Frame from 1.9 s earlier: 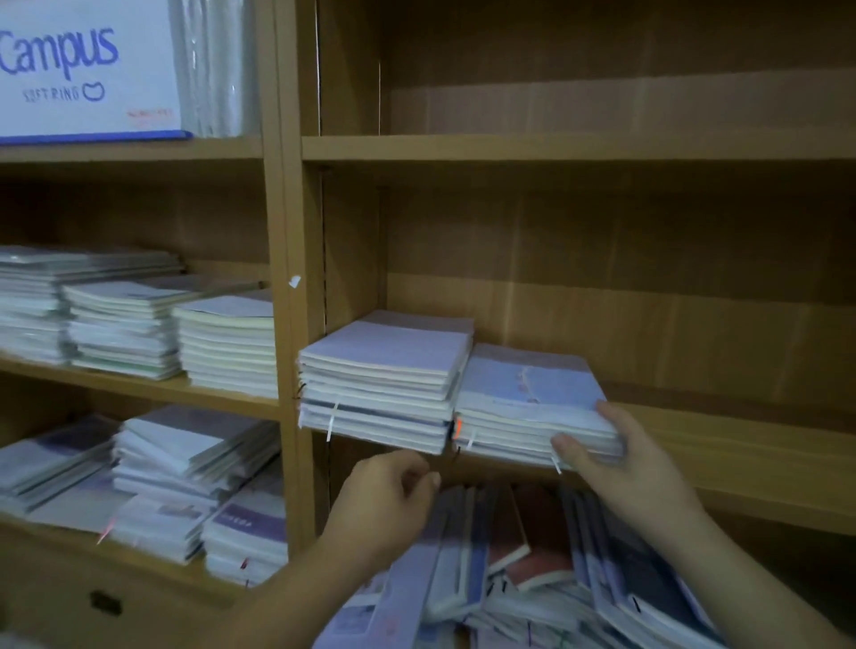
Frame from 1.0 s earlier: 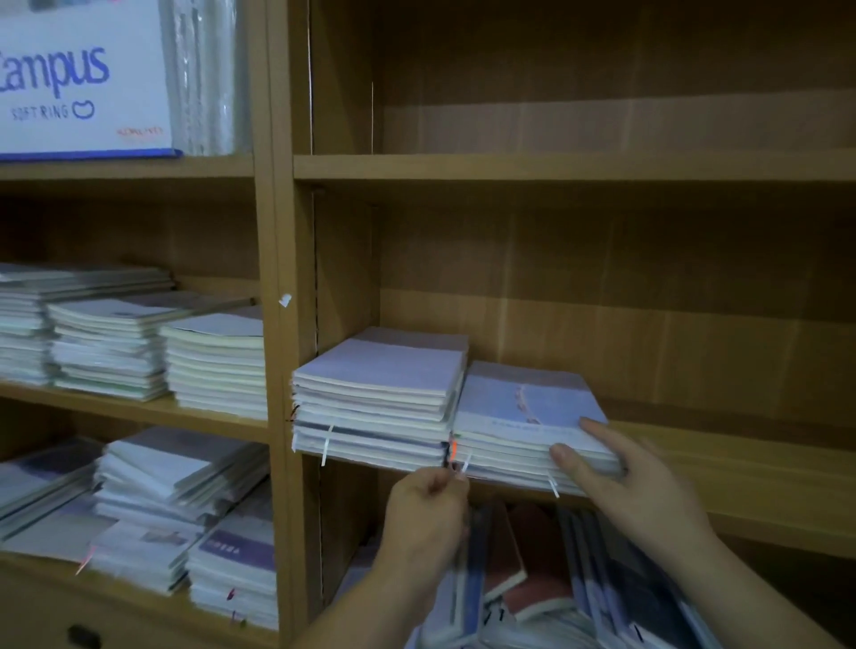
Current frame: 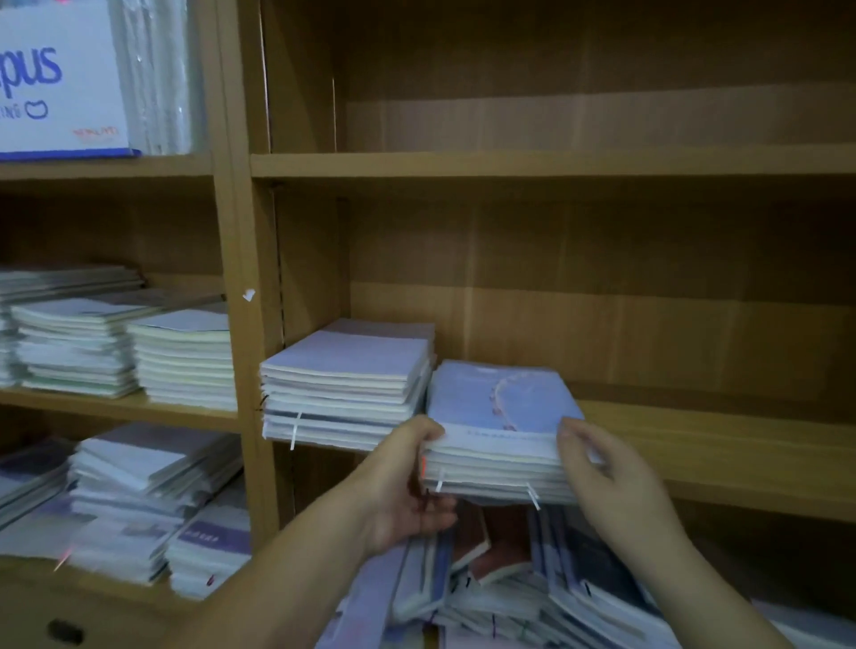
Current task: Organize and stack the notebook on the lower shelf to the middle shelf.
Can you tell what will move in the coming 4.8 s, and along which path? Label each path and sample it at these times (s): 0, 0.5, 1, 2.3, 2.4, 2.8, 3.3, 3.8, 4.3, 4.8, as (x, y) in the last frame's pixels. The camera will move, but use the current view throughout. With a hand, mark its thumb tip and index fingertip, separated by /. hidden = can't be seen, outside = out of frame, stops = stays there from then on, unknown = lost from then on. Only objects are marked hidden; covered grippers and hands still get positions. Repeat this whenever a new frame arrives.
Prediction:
stack of blue Ferris-wheel notebooks: (502, 426) (520, 430) (537, 408) (344, 330) stops
purple 'in the Wind' notebook bundle: (388, 582) (388, 582) (388, 582) (388, 582) (388, 582) (388, 582) (388, 582) (388, 582) (388, 582) (333, 594)
left hand: (453, 436)/(459, 465) (469, 425)/(446, 403) (455, 422)/(449, 376) (286, 360)/(269, 308) (285, 355)/(269, 307) (281, 367)/(267, 308) (275, 329)/(272, 305) (276, 333)/(259, 309) (263, 333)/(257, 320) (301, 636)/(300, 636)
right hand: (560, 429)/(551, 428) (574, 436)/(572, 420) (585, 458)/(606, 425) (370, 367)/(393, 316) (363, 365)/(391, 316) (368, 382)/(394, 317) (381, 335)/(390, 319) (379, 333)/(397, 308) (387, 343)/(402, 320) (395, 628)/(388, 633)

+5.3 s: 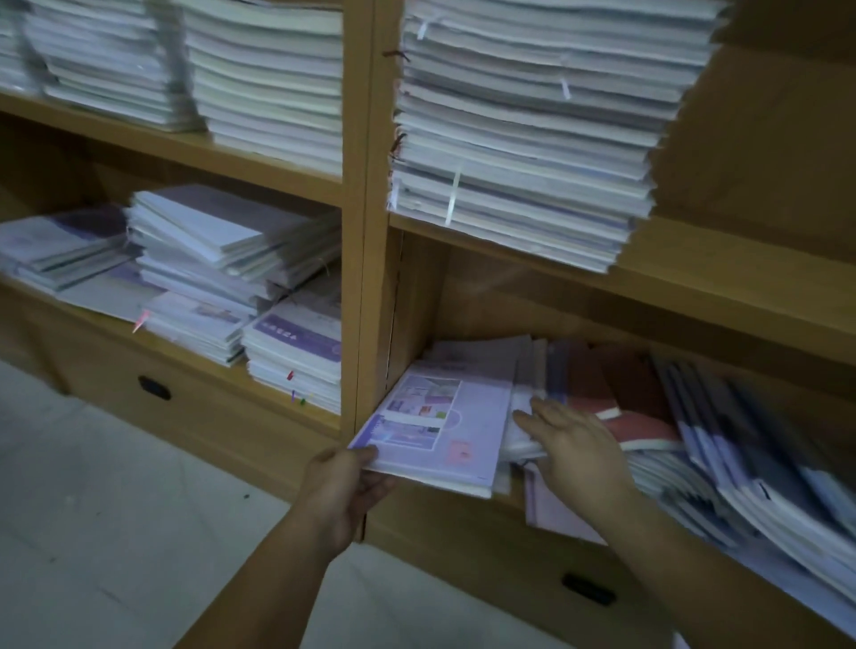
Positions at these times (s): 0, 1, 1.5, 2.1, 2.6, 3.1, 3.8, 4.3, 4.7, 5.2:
purple 'in the Wind' notebook bundle: (441, 422) (477, 451) (510, 467) hidden outside outside outside outside outside outside
left hand: (379, 454)/(382, 452) (440, 494)/(431, 460) (483, 498)/(471, 454) outside/(601, 445) outside (836, 191)/(789, 52) outside outside outside outside
right hand: (551, 503)/(524, 439) (517, 471)/(561, 431) (561, 478)/(573, 437) outside outside outside outside outside outside outside

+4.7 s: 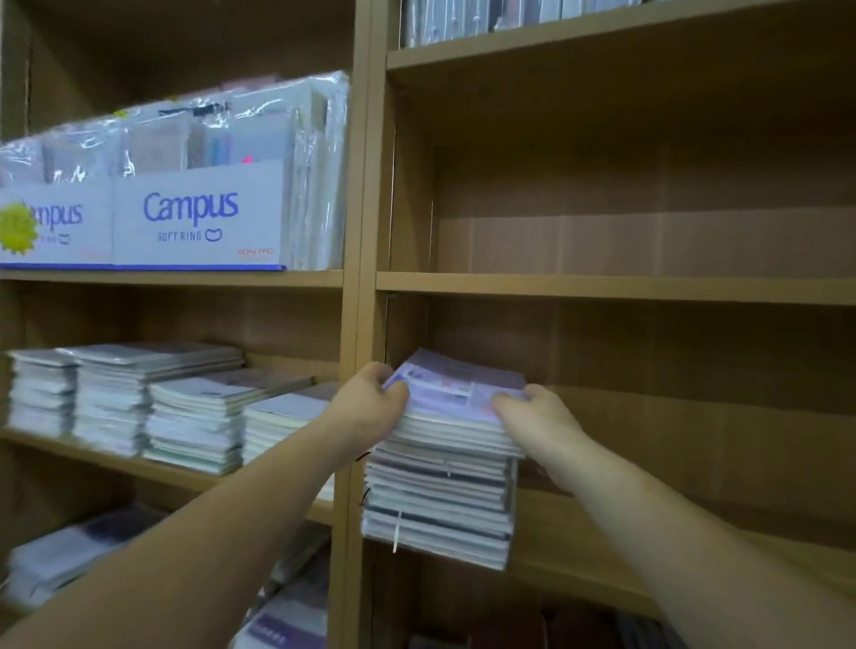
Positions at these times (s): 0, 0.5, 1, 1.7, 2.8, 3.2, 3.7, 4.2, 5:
purple 'in the Wind' notebook bundle: (457, 399) (451, 401) (445, 395) (447, 398) (448, 384) stops
left hand: (398, 382)/(392, 375) (387, 421)/(385, 382) (394, 406)/(376, 376) (383, 436)/(377, 403) outside outside outside outside outside
right hand: (492, 387)/(513, 384) (471, 429)/(497, 391) (476, 416)/(495, 387) (492, 441)/(498, 422) outside outside outside outside outside

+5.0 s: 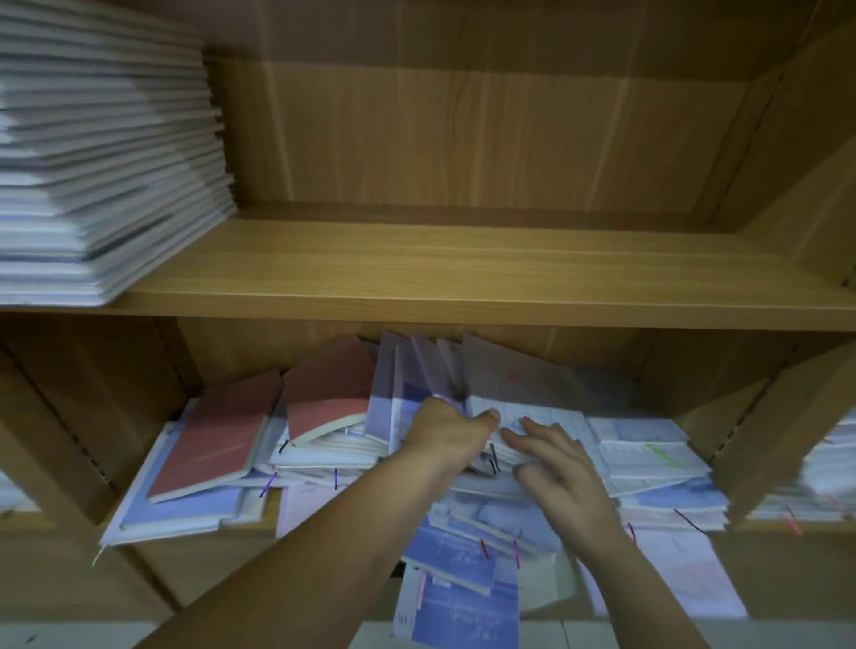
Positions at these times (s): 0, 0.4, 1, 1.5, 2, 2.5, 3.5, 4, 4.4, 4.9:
plaid 'Good Fortune' notebook bundle: (524, 412) (519, 424) (466, 566) (425, 489) (359, 126) (362, 211) (393, 3) (346, 15) (359, 93) (339, 116)
left hand: (498, 405)/(464, 414) (492, 416)/(441, 399) outside/(424, 568) (257, 576)/(259, 408) (281, 208)/(228, 120) (310, 225)/(238, 104) outside outside (281, 107)/(200, 8) (263, 177)/(159, 84)
right hand: (519, 466)/(501, 432) (586, 464)/(587, 447) (520, 560)/(516, 519) (520, 597)/(716, 329) (405, 186)/outside (388, 237)/(453, 138) outside outside (375, 98)/outside (358, 147)/(487, 25)

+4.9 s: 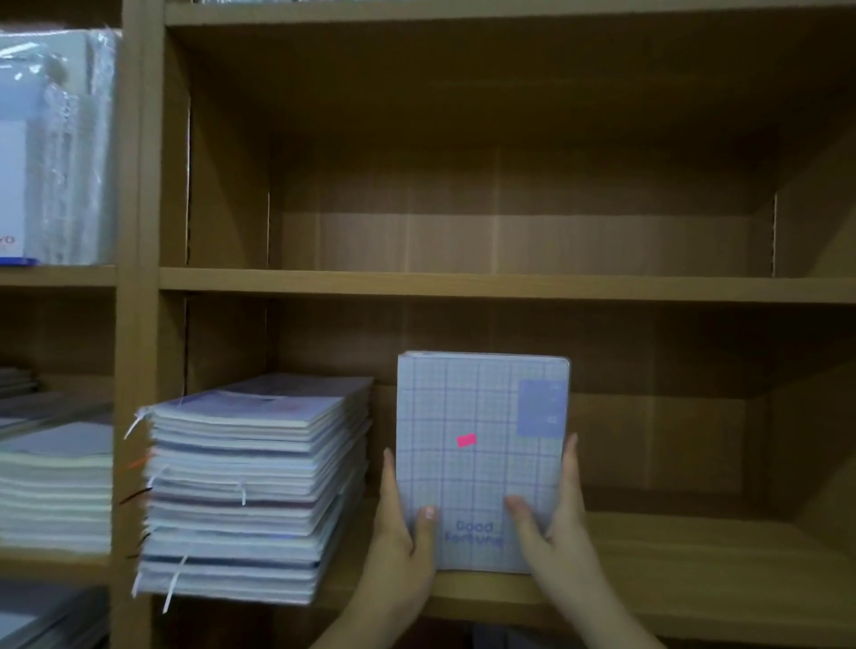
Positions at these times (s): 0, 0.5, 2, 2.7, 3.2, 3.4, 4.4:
plaid 'Good Fortune' notebook bundle: (481, 462) (460, 466) (262, 387) (259, 384) (261, 385) (261, 384) hidden
left hand: (433, 503)/(383, 449) (400, 519)/(350, 436) (161, 392)/(162, 361) (159, 389)/(144, 350) (161, 382)/(156, 386) (149, 389)/(148, 392) outside
right hand: (502, 491)/(578, 431) (490, 537)/(555, 451) (265, 398)/(307, 361) (277, 388)/(315, 358) (290, 388)/(328, 374) (281, 392)/(321, 376) outside

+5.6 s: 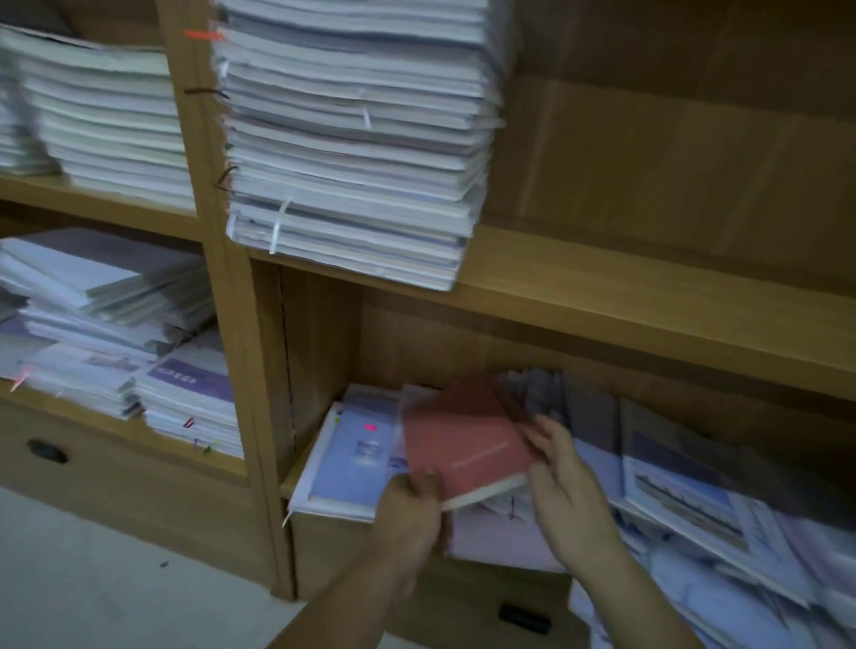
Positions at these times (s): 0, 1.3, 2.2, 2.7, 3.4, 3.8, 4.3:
pair of red notebooks: (464, 444) (689, 282) (682, 284) (670, 281) stops
blue-and-white 'Scenery' notebook bundle: (689, 498) (689, 498) (689, 498) (689, 498) (709, 510) (633, 477) (636, 530)
left hand: (430, 462)/(435, 491) (644, 285)/(641, 281) (653, 297)/(613, 267) (648, 514)/(660, 503) (717, 515)/(703, 520) (604, 487)/(585, 481) (635, 559)/(631, 561)
right hand: (521, 446)/(520, 409) (788, 287)/(766, 291) (776, 336)/(766, 290) (778, 496)/(774, 475) (808, 569)/(803, 576) (711, 554)/(722, 523) (730, 585)/(740, 546)

